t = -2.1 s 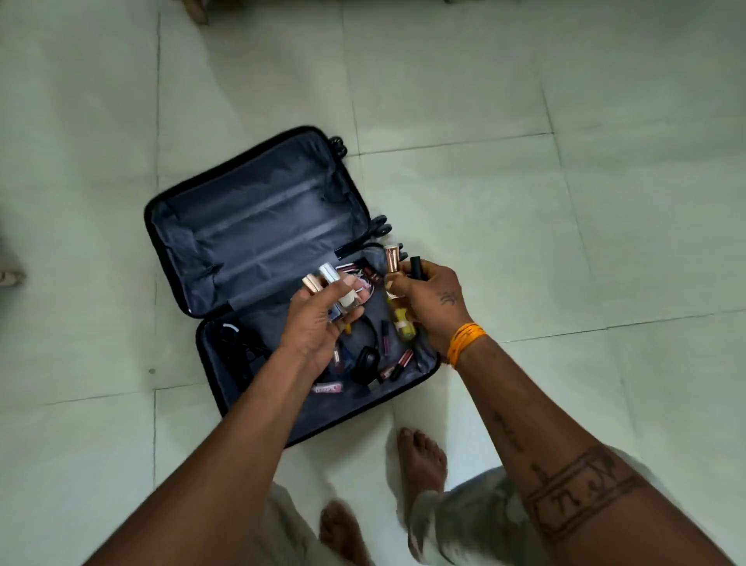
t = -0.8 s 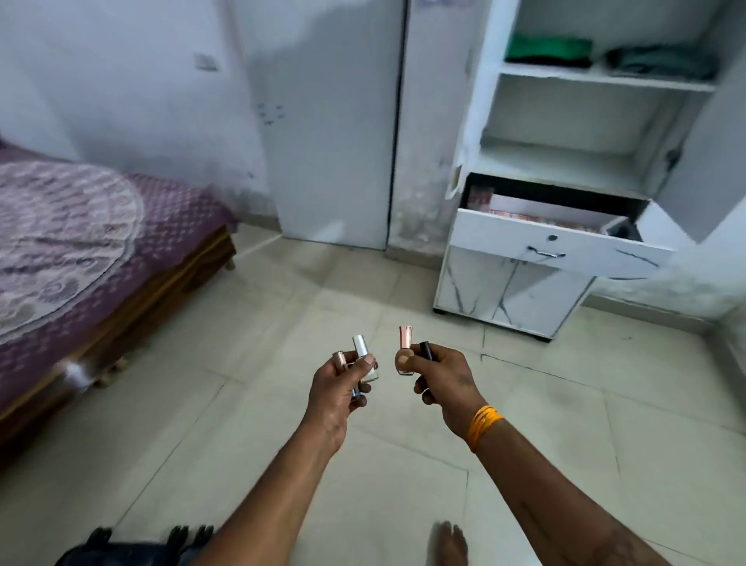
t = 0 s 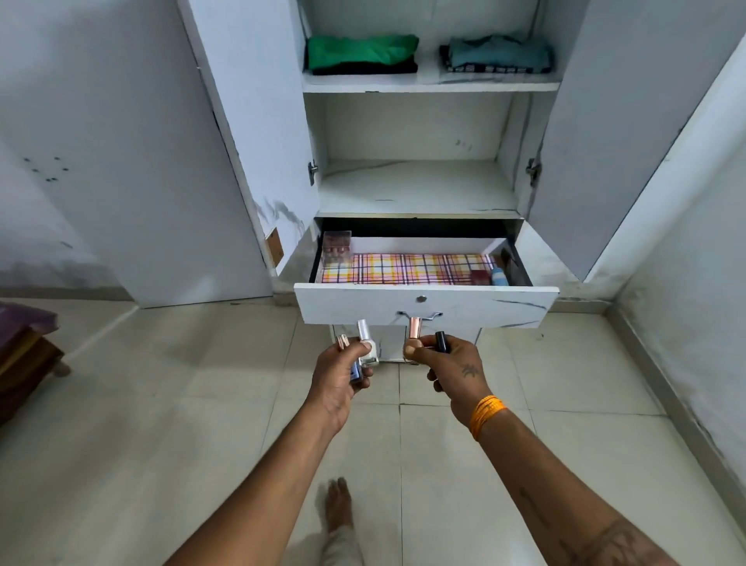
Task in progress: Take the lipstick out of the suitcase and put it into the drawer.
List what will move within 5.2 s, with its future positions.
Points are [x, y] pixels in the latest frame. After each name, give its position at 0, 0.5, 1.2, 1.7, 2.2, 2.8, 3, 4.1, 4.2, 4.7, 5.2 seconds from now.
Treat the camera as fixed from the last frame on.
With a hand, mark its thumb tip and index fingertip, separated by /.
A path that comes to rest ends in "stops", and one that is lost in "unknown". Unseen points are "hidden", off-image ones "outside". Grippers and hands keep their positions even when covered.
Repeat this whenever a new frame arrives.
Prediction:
white nail polish with silver cap: [367, 342] [365, 265] [365, 269] [362, 268] stops
blue nail polish with rose-gold cap: [351, 358] [343, 246] [359, 251] [368, 253] [370, 249] [378, 246] [393, 251] [387, 246] [387, 246] [388, 230] [389, 211]
brown nail polish with copper cap: [414, 338] [397, 265] [377, 271] [377, 270] [369, 264] stops
pale nail polish with black cap: [441, 343] [411, 253] [389, 254] [383, 258] [377, 252] [394, 258] [404, 254] [394, 253] [394, 253] [395, 235] [396, 211]
left hand: [369, 344]/[369, 341] [365, 258]/[363, 259] [364, 259]/[363, 266] [368, 262]/[367, 262] [369, 257]/[366, 258] [383, 265]/[375, 251] [392, 268]/[386, 254] [385, 266]/[381, 262] [384, 265]/[380, 261] [370, 233]/[367, 232] [291, 216]/[298, 220]
right hand: [408, 341]/[415, 341] [388, 255]/[396, 261] [379, 259]/[384, 261] [378, 256]/[378, 259] [374, 250]/[373, 255] [393, 262]/[399, 256] [400, 262]/[406, 256] [399, 265]/[395, 258] [398, 266]/[393, 259] [383, 237]/[380, 234] [312, 212]/[314, 222]

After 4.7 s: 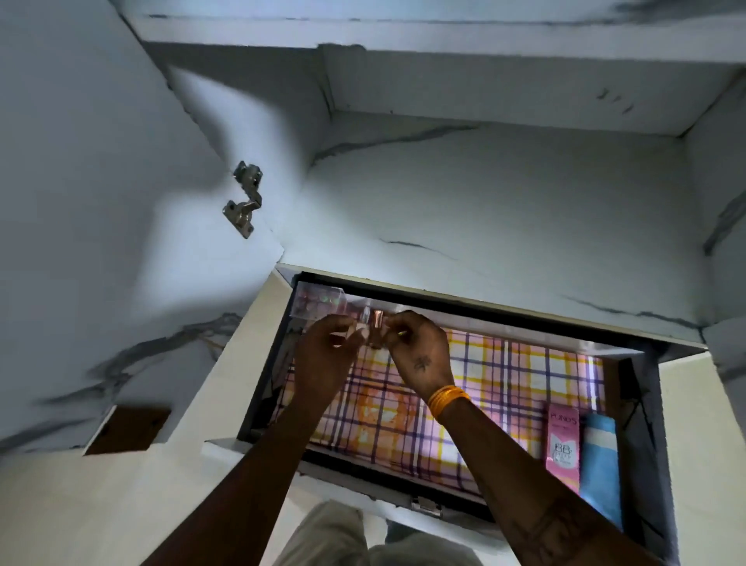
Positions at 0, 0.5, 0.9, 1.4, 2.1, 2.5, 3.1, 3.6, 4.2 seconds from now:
blue nail polish with rose-gold cap: [384, 364] [357, 425] hidden hidden hidden hidden hidden hidden hidden
pale nail polish with black cap: [400, 369] [375, 430] hidden hidden hidden hidden hidden hidden hidden
left hand: [363, 330]/[357, 326] [74, 486]/[112, 468] unknown
right hand: [387, 335]/[383, 328] [159, 431]/[166, 449] outside unknown

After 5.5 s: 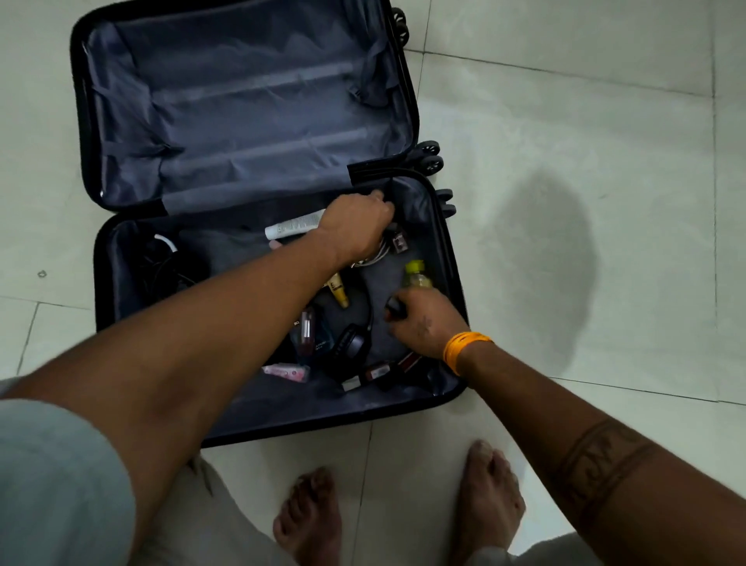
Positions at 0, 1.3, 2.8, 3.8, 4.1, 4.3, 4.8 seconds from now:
grey nail polish with rose-gold cap: [306, 239] [306, 239] [314, 235] [244, 145] hidden hidden hidden
bunch of black-capped red lipsticks: [380, 204] [227, 293] [303, 224] [209, 171] hidden hidden hidden
pair of black-capped lipsticks: [396, 308] [331, 257] [365, 244] [362, 139] outside hidden hidden
left hand: [376, 229]/[377, 214] [234, 306]/[224, 310] [313, 235]/[292, 236] [272, 158]/[266, 183] unknown
right hand: [392, 324]/[398, 326] [320, 283]/[326, 278] [350, 261]/[351, 256] [353, 153]/[349, 181] outside unknown

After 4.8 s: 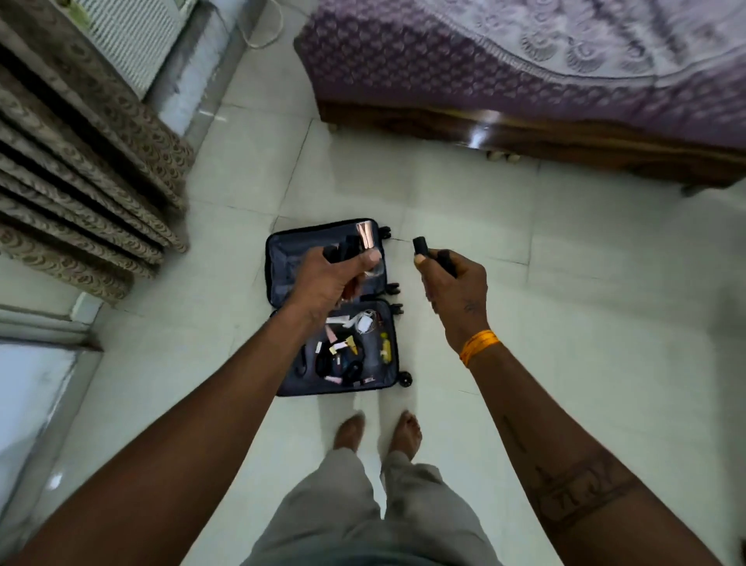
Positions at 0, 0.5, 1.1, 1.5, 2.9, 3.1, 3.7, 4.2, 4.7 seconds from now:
grey nail polish with rose-gold cap: [369, 246] [647, 399] outside outside outside outside outside outside outside
bunch of black-capped red lipsticks: [346, 251] [619, 385] outside outside outside outside outside outside outside
pair of black-capped lipsticks: [431, 257] [698, 480] outside outside outside outside outside outside outside
left hand: [385, 256]/[371, 271] [663, 422]/[620, 416] outside outside outside outside outside outside outside
right hand: [425, 260]/[425, 276] [699, 465]/[686, 480] outside unknown

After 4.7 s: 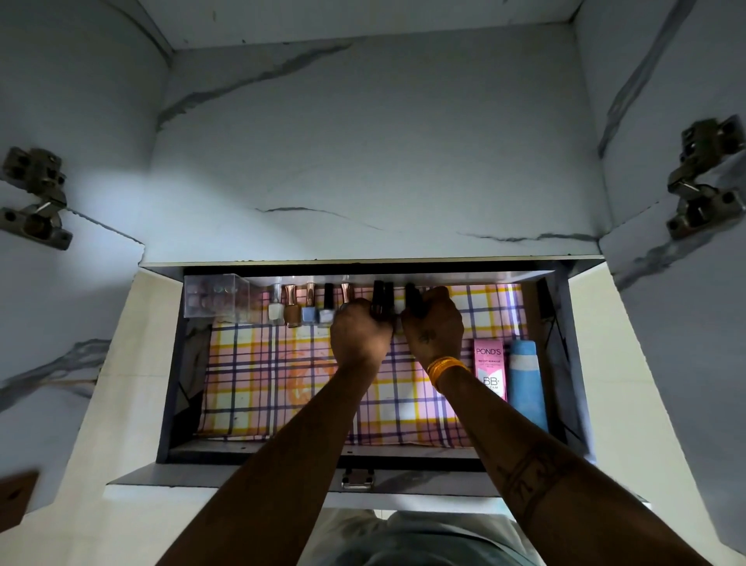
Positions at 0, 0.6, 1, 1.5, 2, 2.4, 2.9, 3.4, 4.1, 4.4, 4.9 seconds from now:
left hand: [384, 314]/[373, 315] [390, 320]/[376, 308] [395, 338]/[382, 309] [392, 337]/[381, 307] [388, 334]/[378, 307] [351, 313]/[337, 299] outside outside unknown
right hand: [407, 302]/[421, 304] [420, 303]/[430, 309] [424, 303]/[436, 304] [418, 339]/[416, 315] [403, 334]/[417, 303] [389, 301]/[393, 293] [72, 544]/[90, 544] unknown

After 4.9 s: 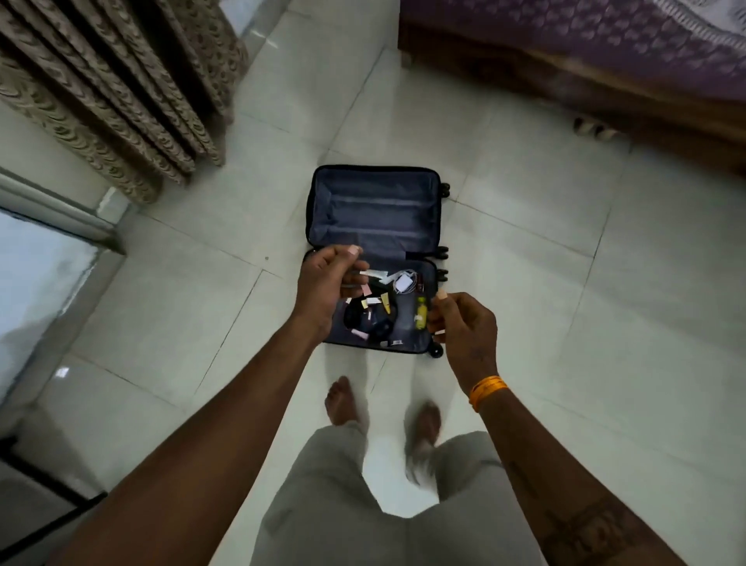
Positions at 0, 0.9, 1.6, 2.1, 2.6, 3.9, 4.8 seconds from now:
dark red lipstick: hidden hidden [417, 279] [395, 300] [385, 297] [404, 308] [416, 313]
lipstick with silver cap: hidden hidden hidden [348, 304] [348, 301] [372, 296] [393, 330]
shiny gold lipstick: hidden [373, 301] [373, 301] [373, 301] [373, 301] [400, 294] [412, 296]
left hand: [353, 252]/[360, 258] [371, 268]/[373, 269] [373, 286]/[373, 287] [372, 316]/[366, 306] [347, 302]/[344, 299] [371, 309]/[376, 305] [384, 335]/[385, 331]
right hand: [440, 292]/[434, 314] [411, 286]/[416, 282] [406, 286]/[414, 282] [389, 301]/[391, 301] [378, 299]/[378, 295] [398, 304]/[396, 299] [409, 305]/[408, 305]

